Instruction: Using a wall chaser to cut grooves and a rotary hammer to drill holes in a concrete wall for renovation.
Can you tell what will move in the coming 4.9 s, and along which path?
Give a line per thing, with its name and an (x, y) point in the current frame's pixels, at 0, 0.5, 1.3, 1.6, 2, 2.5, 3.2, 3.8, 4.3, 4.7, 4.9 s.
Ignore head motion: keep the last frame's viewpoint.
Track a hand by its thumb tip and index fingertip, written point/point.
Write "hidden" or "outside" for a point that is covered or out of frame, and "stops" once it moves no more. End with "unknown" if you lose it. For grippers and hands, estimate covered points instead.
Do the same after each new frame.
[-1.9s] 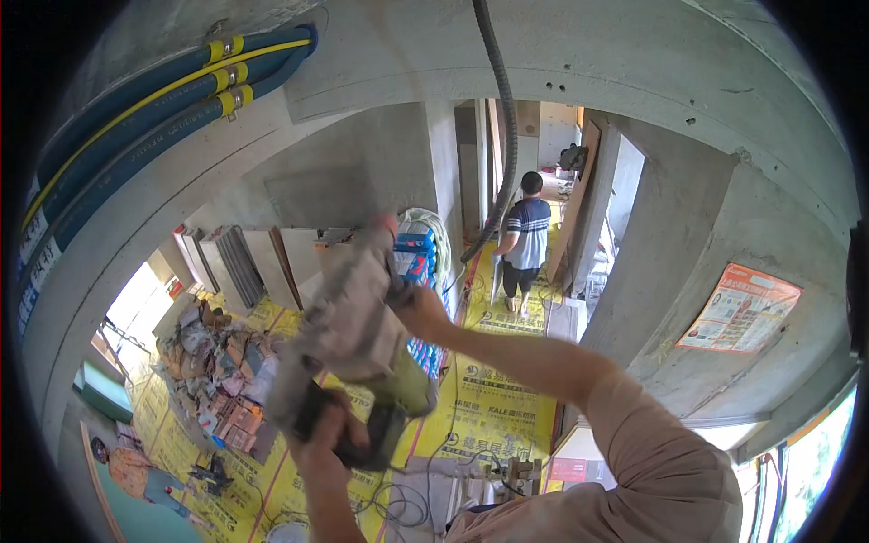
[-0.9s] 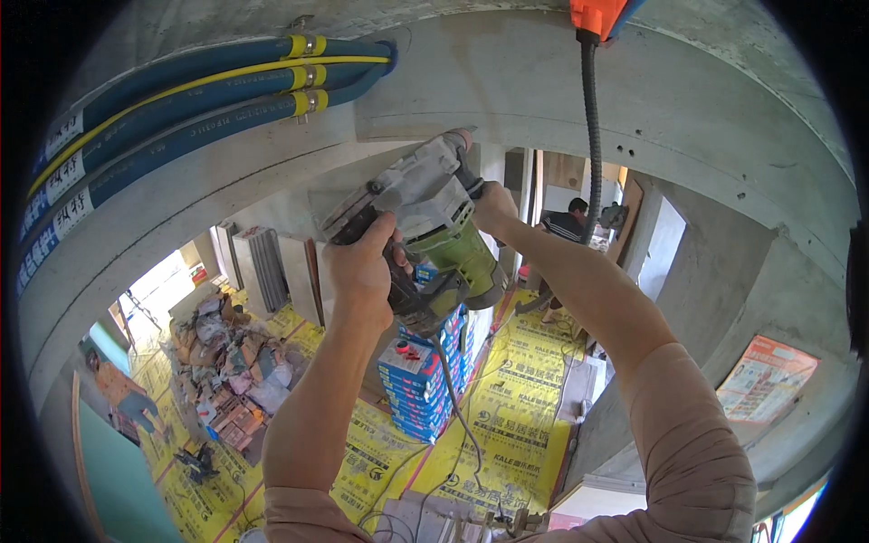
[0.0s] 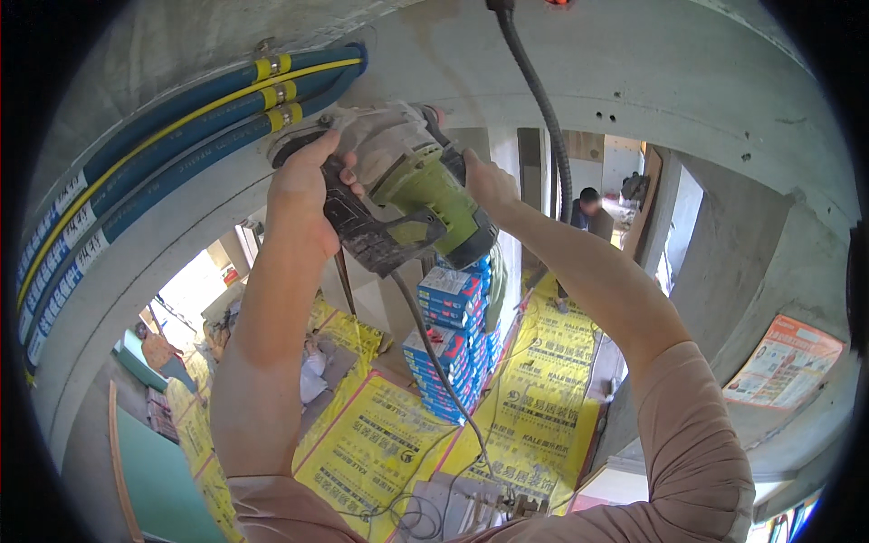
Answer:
left hand: (337, 133)/(335, 145) (339, 173)/(337, 185) (334, 164)/(331, 175) (332, 172)/(332, 181) (329, 177)/(334, 189) (339, 161)/(341, 174) (338, 168)/(338, 180) (338, 160)/(344, 174) (335, 168)/(340, 177) stops
right hand: (469, 175)/(471, 161) (477, 180)/(471, 165) (479, 164)/(474, 159) (480, 164)/(474, 159) (481, 162)/(475, 155) (480, 159)/(475, 153) stops

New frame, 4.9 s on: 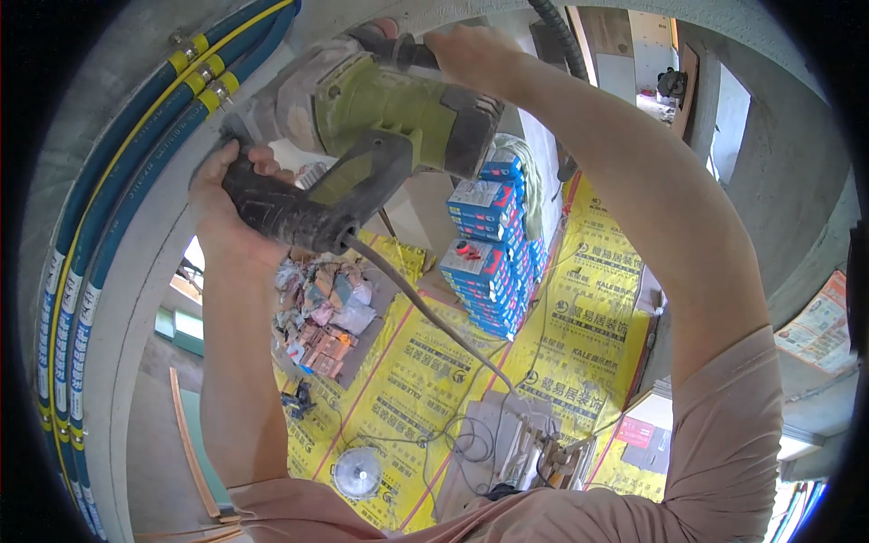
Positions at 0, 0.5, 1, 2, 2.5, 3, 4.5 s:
green and grey rotary hammer: (346, 113) (354, 117) (349, 129) (460, 348) (343, 257) (320, 161) (318, 135)
left hand: (235, 140)/(244, 149) (248, 135)/(256, 139) (251, 152)/(258, 158) (440, 433)/(435, 424) (299, 326)/(297, 316) (245, 215)/(243, 207) (221, 148)/(229, 140)
right hand: (445, 56)/(439, 47) (452, 61)/(450, 51) (436, 88)/(450, 65) (503, 299)/(506, 283) (417, 219)/(427, 203) (407, 114)/(411, 105) (398, 95)/(405, 88)

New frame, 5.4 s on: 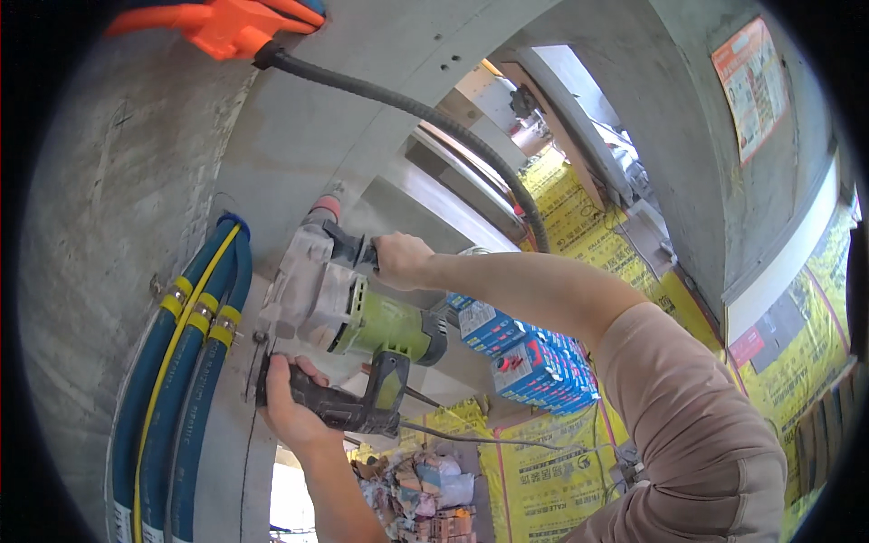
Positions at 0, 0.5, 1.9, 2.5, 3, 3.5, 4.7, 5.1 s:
green and grey rotary hammer: (337, 312) (340, 312) (335, 301) (341, 300) (351, 291) (356, 290) (351, 291) (362, 287)
left hand: (278, 357)/(287, 362) (285, 358)/(294, 365) (276, 341)/(285, 349) (277, 348)/(290, 356) (293, 340)/(303, 348) (295, 342)/(305, 349) (307, 331)/(310, 336) (312, 326)/(318, 326)
right hand: (384, 266)/(383, 259) (382, 267)/(380, 262) (386, 257)/(384, 257) (391, 252)/(387, 248) (399, 239)/(396, 234) (401, 221)/(397, 218) (390, 252)/(389, 245) (394, 247)/(394, 239)

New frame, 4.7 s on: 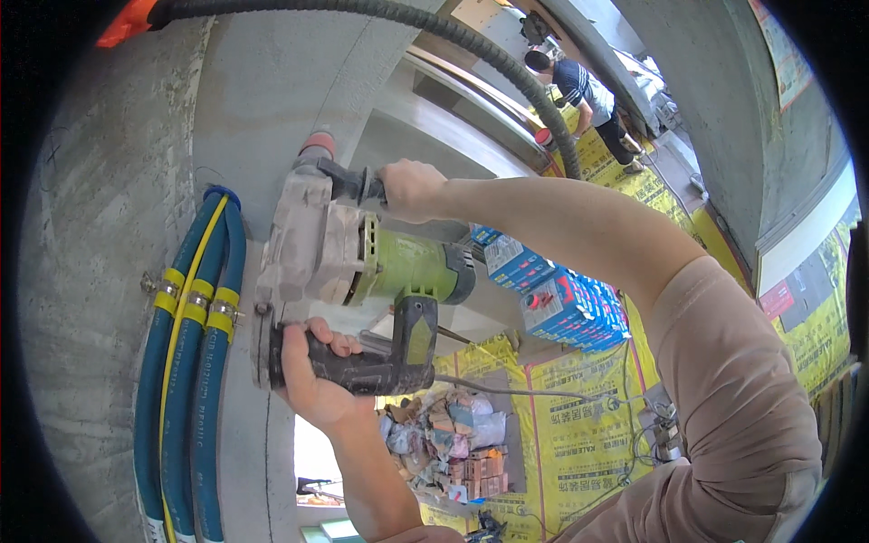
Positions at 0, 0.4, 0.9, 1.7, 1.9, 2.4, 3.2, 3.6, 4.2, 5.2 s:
green and grey rotary hammer: (346, 258) (360, 250) (366, 258) (353, 296) (340, 293) (319, 275) (346, 349) (326, 347) (319, 339) (325, 330)
left hand: (291, 325)/(296, 328) (296, 317)/(305, 313) (308, 324)/(316, 326) (281, 391)/(277, 381) (260, 380)/(262, 373) (205, 346)/(219, 345) (292, 415)/(295, 411) (281, 403)/(283, 397) (272, 391)/(274, 389) (285, 389)/(292, 386)
right hand: (392, 201)/(391, 194) (397, 196)/(396, 186) (403, 191)/(403, 170) (392, 206)/(389, 191) (378, 202)/(376, 186) (367, 187)/(375, 172) (374, 279)/(374, 259) (345, 283)/(345, 269) (331, 287)/(336, 264) (332, 279)/(337, 252)

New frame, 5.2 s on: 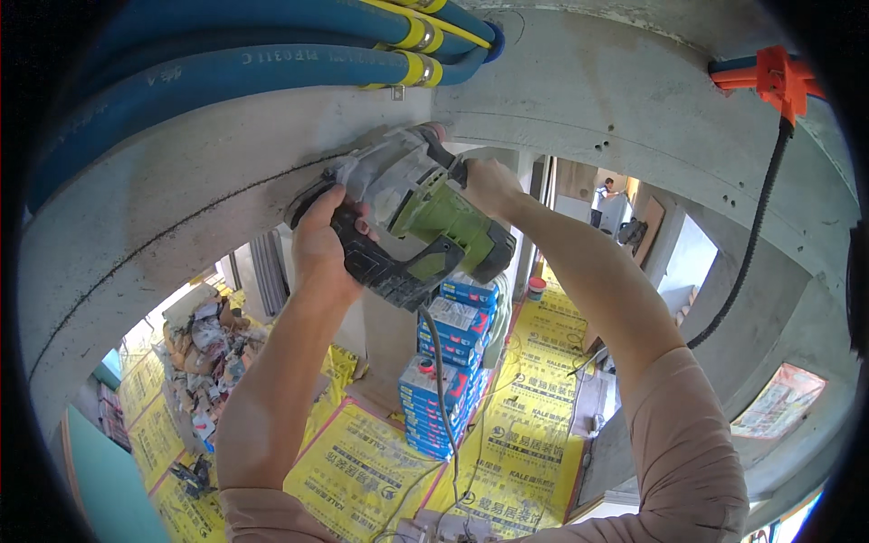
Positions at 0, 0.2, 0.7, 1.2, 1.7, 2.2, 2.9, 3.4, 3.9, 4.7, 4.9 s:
green and grey rotary hammer: (414, 206) (409, 205) (417, 190) (410, 186) (412, 177) (407, 176) (415, 180) (413, 177) (414, 170) (418, 189) (416, 188)
left hand: (340, 188)/(344, 196) (343, 175)/(344, 188) (357, 152)/(357, 166) (346, 145)/(346, 160) (343, 138)/(345, 153) (340, 139)/(341, 154) (352, 145)/(352, 155) (340, 150)/(343, 159) (340, 156)/(343, 165) (366, 150)/(365, 164) (370, 156)/(369, 166)
right hand: (451, 187)/(472, 180) (454, 184)/(467, 179) (464, 180)/(468, 174) (468, 176)/(466, 169) (468, 173)/(467, 168) (469, 172)/(467, 164) (473, 174)/(471, 168) (472, 166)/(471, 160) (471, 153)/(469, 148) (464, 178)/(463, 174) (459, 179)/(460, 175)

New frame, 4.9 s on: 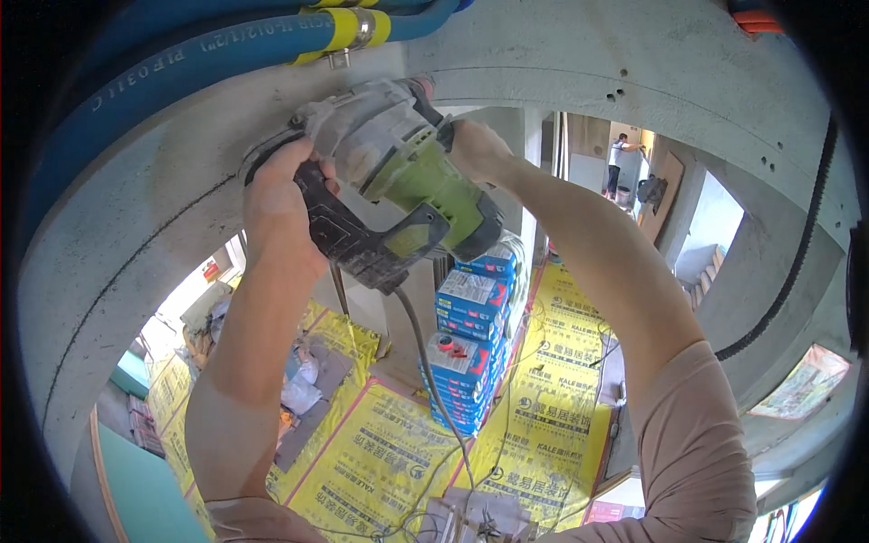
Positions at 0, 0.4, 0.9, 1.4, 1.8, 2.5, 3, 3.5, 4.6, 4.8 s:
green and grey rotary hammer: (391, 166) (389, 165) (393, 164) (405, 164) (399, 179) (498, 429) (553, 506) (554, 532) (552, 538) (549, 541)
left hand: (312, 141)/(314, 153) (316, 135)/(316, 148) (321, 138)/(321, 149) (331, 139)/(332, 146) (295, 172)/(298, 177) (473, 456)/(473, 445) (562, 514)/(557, 511) (576, 528)/(572, 519) outside/(559, 534) outside/(558, 536)
right hand: (449, 148)/(452, 143) (449, 153)/(453, 147) (449, 156)/(452, 149) (461, 145)/(472, 142) (453, 156)/(467, 145) (499, 402)/(496, 394) (549, 513)/(547, 504) (596, 527)/(578, 524) (543, 522)/(544, 512) (542, 525)/(544, 513)

